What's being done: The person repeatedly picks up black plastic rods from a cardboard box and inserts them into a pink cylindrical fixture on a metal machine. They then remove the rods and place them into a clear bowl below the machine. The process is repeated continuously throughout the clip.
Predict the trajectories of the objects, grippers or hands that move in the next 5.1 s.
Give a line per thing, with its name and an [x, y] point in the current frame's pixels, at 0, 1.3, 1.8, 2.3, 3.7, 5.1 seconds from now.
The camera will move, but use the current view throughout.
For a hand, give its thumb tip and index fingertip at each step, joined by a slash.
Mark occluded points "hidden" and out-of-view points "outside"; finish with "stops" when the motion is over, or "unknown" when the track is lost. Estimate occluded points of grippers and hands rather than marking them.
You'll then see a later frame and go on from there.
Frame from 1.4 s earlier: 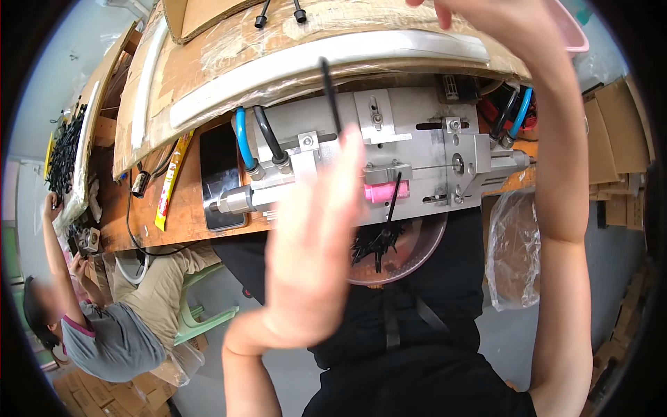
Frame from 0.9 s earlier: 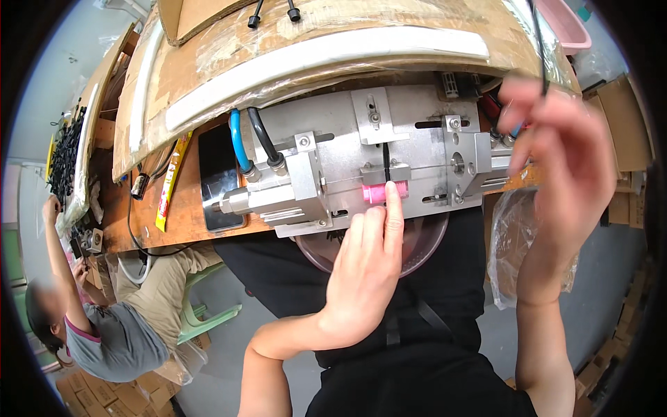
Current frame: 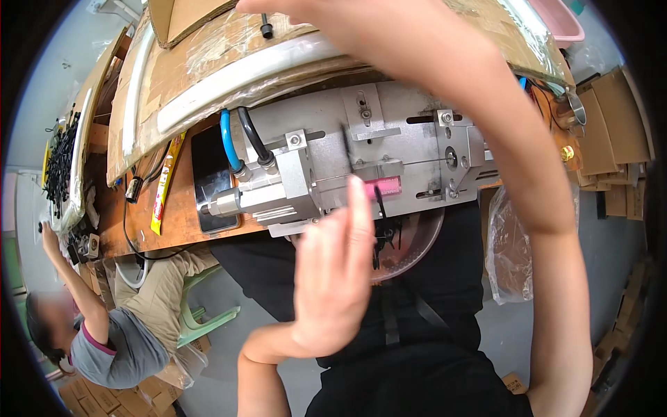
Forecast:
open cardboard box with red tape: [188, 17] [188, 17] [188, 17] [188, 17] outside outside
left hand: [352, 241]/[354, 178] [386, 399]/[409, 395] outside outside unknown
right hand: [312, 17]/[277, 2] [400, 244]/[412, 199] [458, 260]/[470, 233] [465, 266]/[471, 249] unknown

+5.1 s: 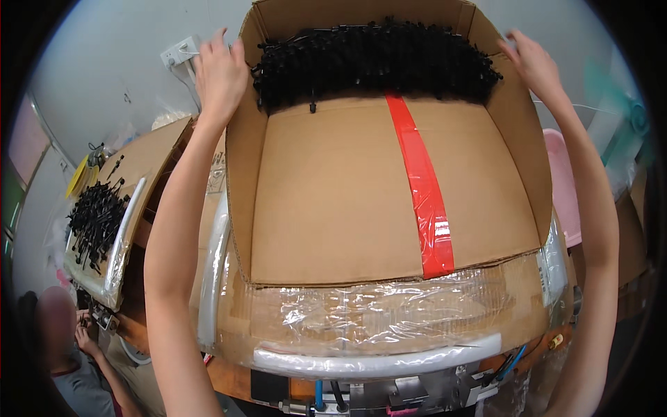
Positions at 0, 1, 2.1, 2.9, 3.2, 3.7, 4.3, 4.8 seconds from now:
bunch of black plastic rods: [318, 65] [316, 62] [311, 28] [437, 217] [418, 204] [428, 216] [398, 259] [398, 259]
left hand: [244, 42]/[233, 36] [298, 25]/[286, 50] outside [456, 246]/[398, 164] [428, 200]/[372, 150] [398, 187]/[347, 157] [287, 149]/[283, 138] [237, 172]/[231, 170]
right hand: [494, 38]/[501, 36] [290, 17]/[307, 27] outside [472, 243]/[480, 164] [443, 200]/[443, 153] [480, 208]/[470, 179] [445, 306]/[473, 243] [528, 138]/[525, 133]

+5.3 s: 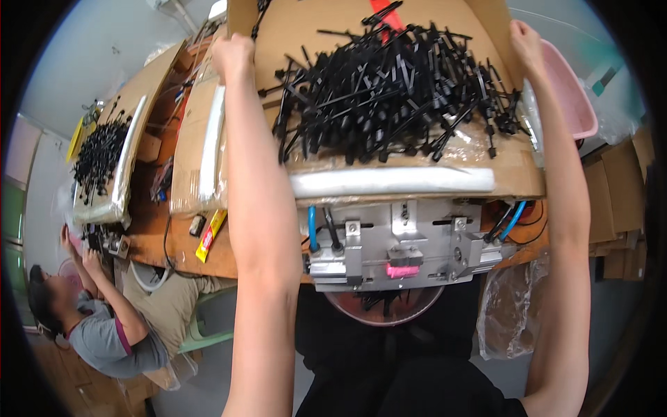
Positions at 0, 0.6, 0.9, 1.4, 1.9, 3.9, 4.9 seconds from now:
open cardboard box with red tape: [375, 36] [375, 86] stops
black plastic rod: hidden [308, 234] [283, 255] [228, 255] [336, 159] hidden hidden
black plastic rod: hidden [391, 303] [391, 303] [388, 305] [401, 101] hidden hidden
left hand: [236, 34]/[232, 38] [260, 266]/[260, 253] [291, 246]/[288, 230] [237, 246]/[238, 239] [353, 149]/[359, 143] [397, 295]/[410, 262] [357, 303]/[367, 276]
right hand: [514, 21]/[514, 19] [398, 323]/[403, 320] [396, 317]/[402, 314] [395, 302]/[397, 296] [402, 127]/[403, 113] unknown

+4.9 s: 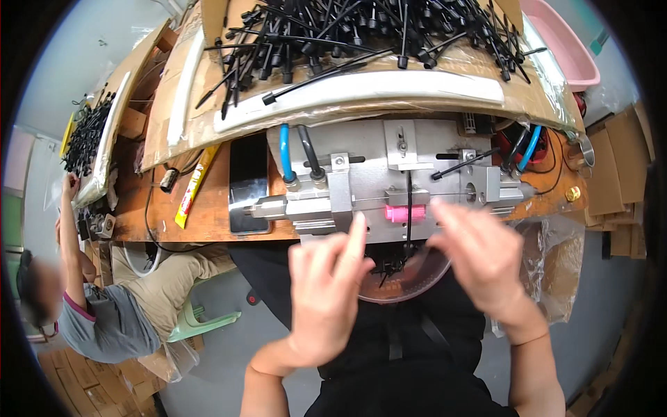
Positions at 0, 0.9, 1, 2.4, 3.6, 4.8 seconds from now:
black plastic rod: [465, 164] [538, 111] [538, 109] hidden hidden hidden
black plastic rod: hidden hidden hidden [310, 51] [409, 219] hidden
black plastic rod: hidden hidden hidden [419, 57] [423, 209] hidden
left hand: [349, 258]/[357, 216] [398, 257]/[407, 211] [399, 255]/[408, 210] [403, 63]/[410, 50] [280, 101]/[301, 74] [401, 252]/[412, 206]
right hand: [438, 237]/[434, 196] [585, 170]/[548, 126] [582, 175]/[549, 132] [436, 58]/[430, 50] [416, 258]/[424, 225] unknown

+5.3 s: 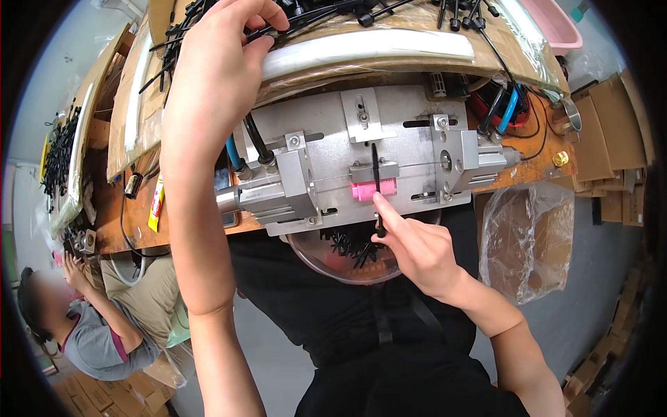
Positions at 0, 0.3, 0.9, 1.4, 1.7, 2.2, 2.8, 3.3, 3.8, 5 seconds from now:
black plastic rod: [292, 23] [288, 25] [371, 179] [378, 190] hidden hidden hidden hidden hidden hidden
black plastic rod: hidden hidden hidden [418, 182] [376, 185] [392, 227] hidden hidden hidden hidden
left hand: [261, 42]/[274, 22] [244, 40]/[270, 16] [382, 241]/[376, 191] [381, 244]/[369, 189] [367, 257]/[352, 202] [293, 71]/[308, 46] [333, 83]/[348, 57] [342, 134]/[358, 101] [355, 98]/[377, 75] [390, 248]/[378, 198]
right hand: [382, 235]/[379, 194] [397, 226]/[389, 183] outside [412, 234]/[421, 191] [378, 233]/[378, 190] unknown

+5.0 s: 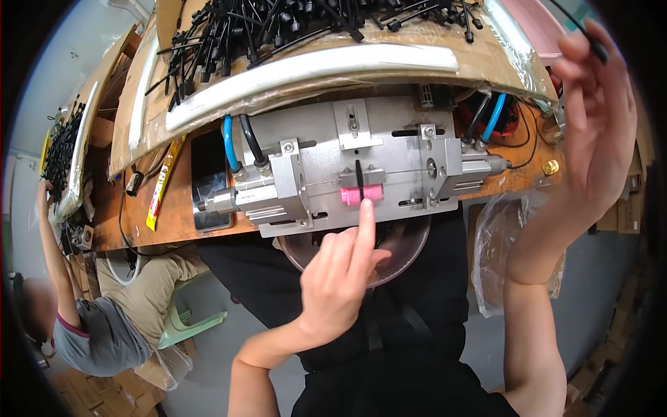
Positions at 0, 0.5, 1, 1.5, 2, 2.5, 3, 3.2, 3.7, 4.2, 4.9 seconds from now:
black plastic rod: [361, 188] [365, 181] [365, 176] [358, 217] hidden hidden hidden hidden hidden hidden hidden
black plastic rod: [573, 23] [565, 116] [449, 182] [367, 187] hidden hidden hidden hidden hidden hidden hidden
black plastic rod: hidden hidden hidden hidden hidden [415, 139] [425, 113] [410, 107] [520, 98] [499, 138] [367, 189]
black plastic rod: hidden hidden hidden hidden hidden [367, 19] [379, 24] [385, 44] [341, 169] [366, 175] hidden
left hand: [378, 251]/[367, 201] [385, 240]/[374, 189] [379, 239]/[369, 185] [361, 266]/[343, 213] [387, 48]/[366, 24] [350, 26]/[354, 11] [374, 31]/[376, 18] [398, 51]/[387, 31] [346, 251]/[348, 191] [370, 239]/[370, 185] [329, 207]/[343, 141]

